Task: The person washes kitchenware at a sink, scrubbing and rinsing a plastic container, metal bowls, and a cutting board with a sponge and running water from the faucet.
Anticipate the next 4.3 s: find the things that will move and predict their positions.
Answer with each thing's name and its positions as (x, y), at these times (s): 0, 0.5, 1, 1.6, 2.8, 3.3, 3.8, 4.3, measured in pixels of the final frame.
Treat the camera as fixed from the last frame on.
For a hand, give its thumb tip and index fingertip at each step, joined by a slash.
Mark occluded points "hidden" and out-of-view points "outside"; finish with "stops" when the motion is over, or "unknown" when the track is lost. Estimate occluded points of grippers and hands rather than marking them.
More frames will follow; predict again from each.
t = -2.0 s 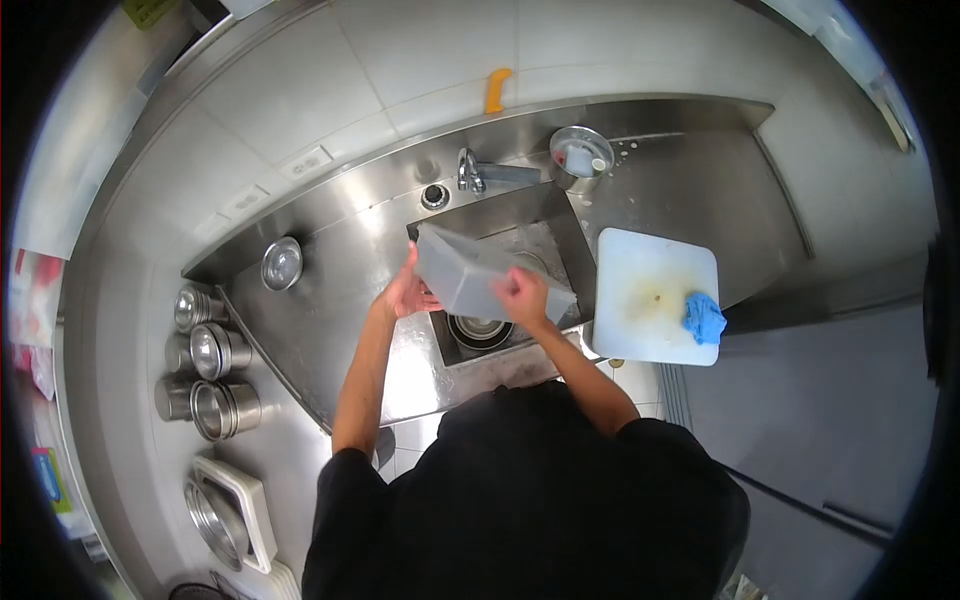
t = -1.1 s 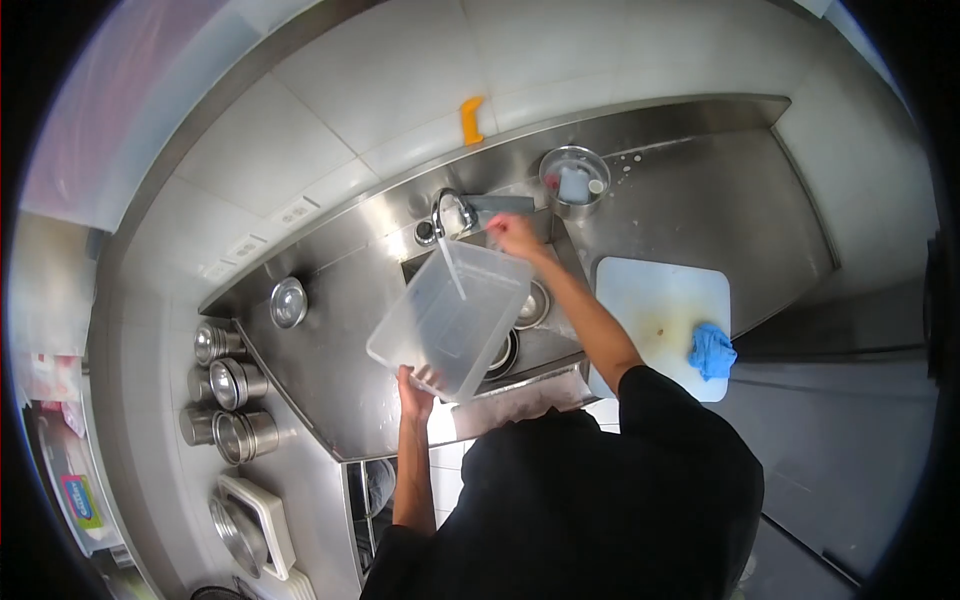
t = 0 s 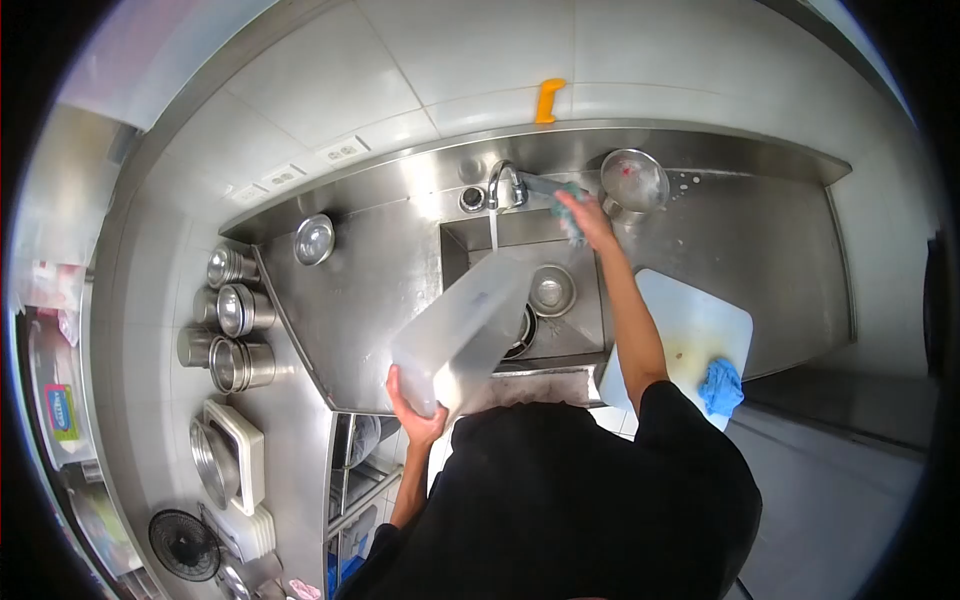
clear plastic container: (462, 333) (430, 334) (424, 312) (399, 312) (415, 366) (415, 351) (416, 359) (412, 362)
blue-green sponge: (569, 214) (531, 218) (438, 260) (431, 281) (438, 301) (412, 352) (450, 327) (441, 286)
left hand: (440, 403)/(395, 370) (379, 381)/(377, 373) (373, 330)/(356, 318) (372, 329)/(349, 313) (392, 387)/(362, 379) stops
right hand: (558, 197)/(561, 198) (520, 205)/(518, 206) (419, 255)/(439, 252) (422, 283)/(422, 275) (433, 307)/(425, 296) (413, 357)/(400, 349) (454, 339)/(441, 329) (435, 291)/(433, 278)

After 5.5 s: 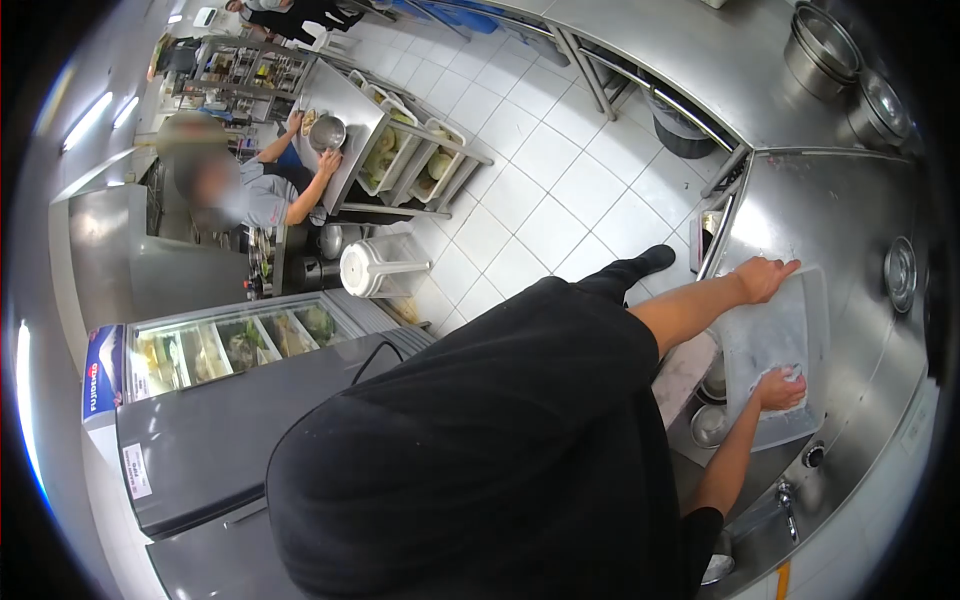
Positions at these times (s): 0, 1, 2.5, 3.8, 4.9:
clear plastic container: (770, 357) (784, 350) (754, 375) (760, 372) (769, 359)
blue-green sponge: (786, 376) (800, 373) (790, 398) (780, 360) (720, 325)
left hand: (771, 285)/(792, 264) (783, 285)/(803, 262) (743, 310)/(765, 278) (743, 308)/(767, 276) (739, 285)/(744, 264)
right hand: (793, 368)/(799, 376) (805, 365)/(811, 373) (773, 404)/(789, 389) (764, 372)/(784, 354) (713, 320)/(716, 321)

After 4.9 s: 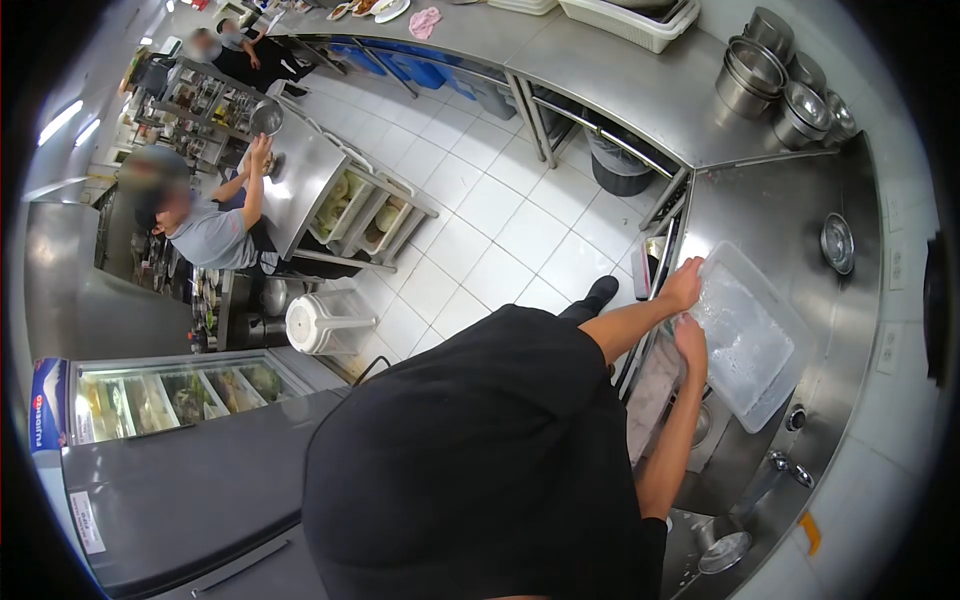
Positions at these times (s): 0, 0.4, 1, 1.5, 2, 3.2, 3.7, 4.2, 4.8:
clear plastic container: (738, 336) (736, 342) (728, 326) (731, 326) (731, 325) (732, 325) (732, 327) (731, 328) (756, 326)
blue-green sponge: (687, 319) (700, 343) (714, 352) (713, 346) (712, 343) (711, 344) (693, 334) (741, 331) (767, 311)
left hand: (698, 281)/(700, 262) (695, 288)/(700, 270) (680, 307)/(681, 270) (684, 303)/(684, 266) (684, 304)/(684, 266) (683, 303)/(683, 265) (683, 305)/(681, 268) (680, 299)/(676, 258) (750, 273)/(767, 259)
right hand: (680, 315)/(681, 319) (699, 342)/(702, 346) (722, 349)/(720, 357) (720, 341)/(720, 349) (719, 341)/(719, 347) (715, 341)/(716, 347) (688, 343)/(712, 326) (733, 335)/(745, 324) (754, 311)/(772, 302)

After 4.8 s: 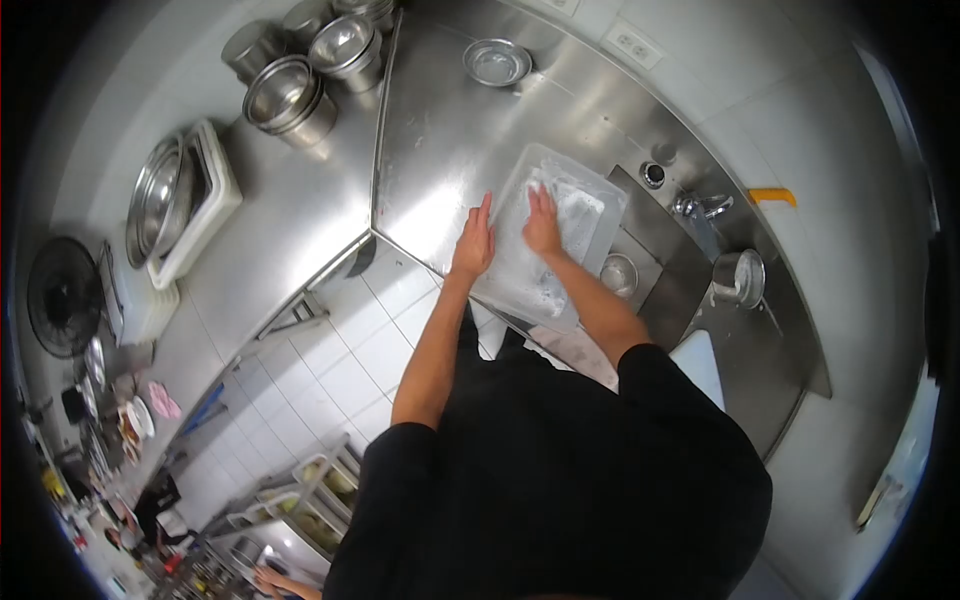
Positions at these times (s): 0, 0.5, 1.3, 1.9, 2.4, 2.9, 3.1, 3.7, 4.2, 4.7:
clear plastic container: (552, 240) (550, 234) (531, 245) (532, 229) (546, 231) (612, 250) (663, 285) (708, 358) (757, 362) (740, 382)
blue-green sponge: (538, 198) (521, 191) (502, 197) (592, 189) (556, 308) (644, 315) (724, 308) (749, 337) (734, 387) (721, 423)
left hand: (495, 227)/(487, 197) (495, 230)/(495, 197) (490, 237)/(481, 204) (474, 229)/(479, 190) (488, 207)/(503, 174) (582, 308)/(587, 288) (657, 307)/(653, 292) (705, 363)/(716, 353) (734, 383)/(743, 374) (686, 401)/(694, 409)
right hand: (533, 213)/(531, 189) (529, 184)/(517, 186) (480, 227)/(475, 210) (595, 203)/(589, 194) (557, 330)/(548, 307) (647, 330)/(641, 308) (716, 323)/(736, 305) (738, 348)/(757, 342) (699, 344)/(694, 328) (732, 439)/(733, 430)

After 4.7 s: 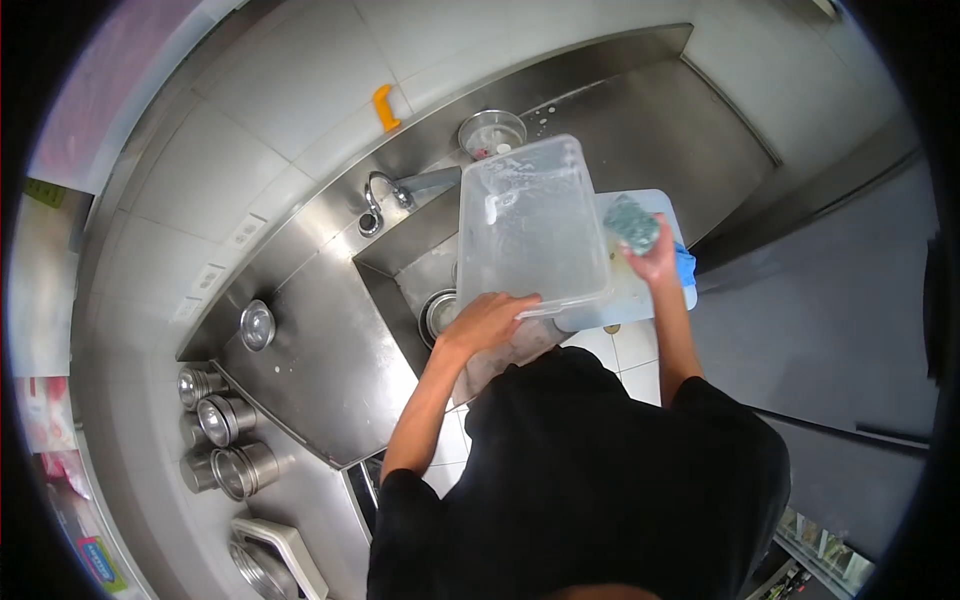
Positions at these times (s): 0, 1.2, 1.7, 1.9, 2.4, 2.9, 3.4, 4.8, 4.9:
clear plastic container: (531, 228) (439, 321) (423, 280) (436, 274) (434, 277) (421, 277) (434, 244) (405, 291) (412, 278)
blue-green sponge: (631, 225) (486, 144) stops
left hand: (519, 318)/(536, 307) (458, 361)/(455, 346) (434, 351)/(439, 342) (448, 346)/(451, 338) (415, 246)/(393, 245) (416, 242)/(413, 243) (405, 253)/(411, 246) (348, 338)/(359, 337) (356, 329)/(374, 325)
right hand: (652, 217)/(639, 214) (374, 238)/(371, 242) (481, 234)/(478, 239) (482, 260)/(486, 257) (441, 294)/(448, 279) (376, 215)/(367, 222) (464, 230)/(455, 233) (450, 232)/(456, 229) (458, 220)/(461, 221)

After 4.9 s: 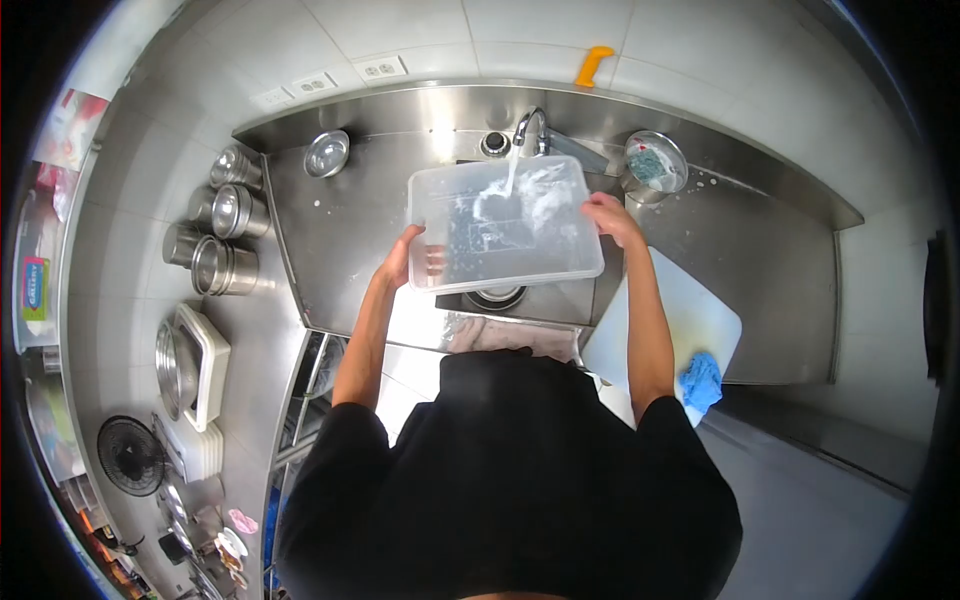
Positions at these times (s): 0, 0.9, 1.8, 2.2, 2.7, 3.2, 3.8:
clear plastic container: (504, 223) (514, 221) (496, 227) (483, 218) (516, 227) (578, 229) (536, 247)
left hand: (421, 228)/(437, 234) (455, 210)/(454, 195) (498, 216)/(448, 181) (489, 212)/(437, 174) (442, 194)/(444, 201) (502, 224)/(493, 219) (455, 209)/(457, 218)
right hand: (582, 209)/(582, 212) (581, 225)/(597, 211) (515, 151)/(505, 154) (515, 166)/(515, 167) (585, 255)/(584, 251) (638, 255)/(645, 264) (616, 261)/(614, 269)

